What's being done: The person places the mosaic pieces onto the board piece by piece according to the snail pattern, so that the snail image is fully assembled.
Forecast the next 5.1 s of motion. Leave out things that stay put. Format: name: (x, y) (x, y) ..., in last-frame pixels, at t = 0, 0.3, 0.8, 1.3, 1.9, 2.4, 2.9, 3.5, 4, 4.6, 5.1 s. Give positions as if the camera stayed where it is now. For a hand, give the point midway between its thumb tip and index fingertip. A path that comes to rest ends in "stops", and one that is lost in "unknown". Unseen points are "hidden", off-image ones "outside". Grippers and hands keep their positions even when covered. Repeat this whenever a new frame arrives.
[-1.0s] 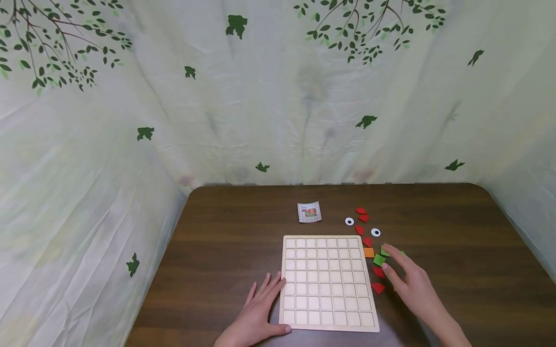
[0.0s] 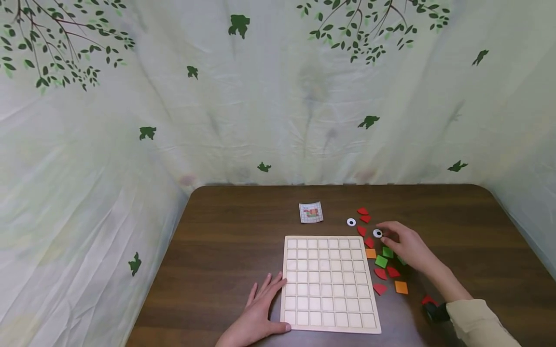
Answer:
white eye tile: (377, 233) (376, 233) (372, 233) (374, 232) (360, 234) (332, 244) (313, 253) (303, 252) stops
right hand: (371, 233) (368, 231) (363, 233) (364, 235) (352, 235) (323, 246) (304, 251) (295, 250) (295, 252) (296, 251) (312, 244)

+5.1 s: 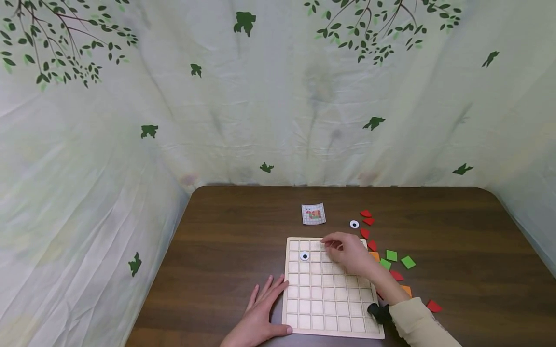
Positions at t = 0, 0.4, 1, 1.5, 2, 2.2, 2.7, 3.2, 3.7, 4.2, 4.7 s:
white eye tile: (354, 225) (354, 225) (354, 224) (352, 226) (347, 228) (343, 232) (329, 248) (316, 256) stops
right hand: (315, 246) (337, 233) (345, 223) (344, 226) (340, 227) (335, 230) (321, 247) (309, 254) stops

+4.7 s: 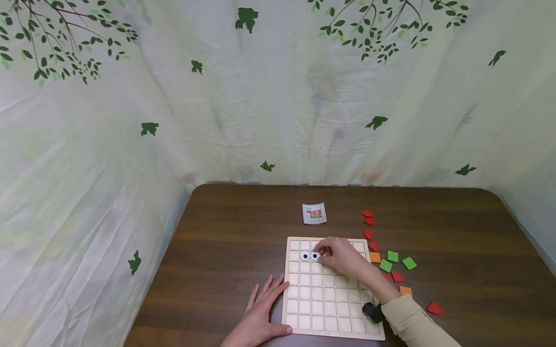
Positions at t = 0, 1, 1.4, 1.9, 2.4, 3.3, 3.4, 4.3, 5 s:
red quarter-circle tile: (367, 214) (367, 214) (367, 214) (367, 213) (367, 214) (366, 215) (365, 216) (366, 215) (346, 231)
right hand: (308, 257) (344, 231) (355, 215) (356, 212) (357, 213) (357, 216) (358, 216) (358, 217) (334, 235)

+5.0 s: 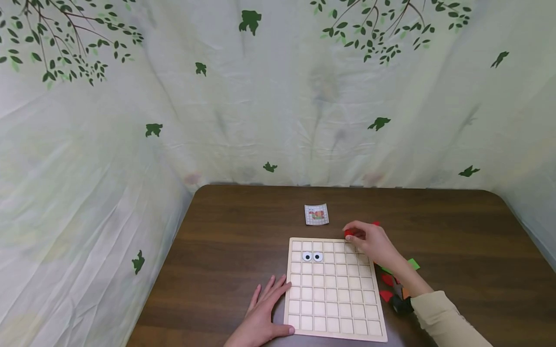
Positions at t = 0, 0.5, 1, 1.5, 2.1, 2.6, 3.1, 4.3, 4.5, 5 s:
red quarter-circle tile: (348, 232) (329, 247) (319, 256) (308, 267) stops
right hand: (336, 235) (321, 248) (310, 254) (300, 263) (300, 266) (315, 260) (340, 241) (365, 225) stops

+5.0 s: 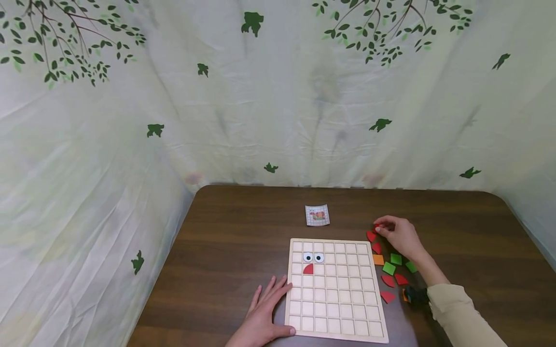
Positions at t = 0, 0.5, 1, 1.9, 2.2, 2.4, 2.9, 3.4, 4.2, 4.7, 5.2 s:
red quarter-circle tile: (381, 227) (365, 238) (342, 255) (325, 272) (320, 270) stops
right hand: (367, 226) (355, 236) (334, 253) (316, 271) (310, 268) (308, 269) (312, 270) (332, 265) (369, 261) (371, 260) (362, 258)

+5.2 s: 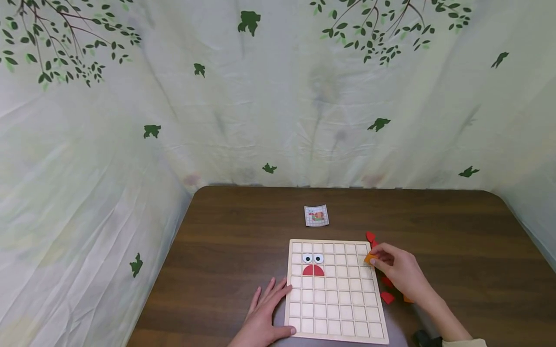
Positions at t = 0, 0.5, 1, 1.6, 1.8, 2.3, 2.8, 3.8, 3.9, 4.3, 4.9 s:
orange square tile: (370, 258) (349, 269) (342, 271) stops
red quarter-circle tile: (374, 244) (374, 244) (374, 244) (374, 244) (374, 244) (375, 245) (376, 245) (374, 244) (374, 244) (377, 245) (355, 251)
right hand: (361, 259) (341, 268) (333, 270) (332, 270) (337, 268) (358, 250) (364, 246) (362, 245) (362, 246) (364, 247) (347, 254)

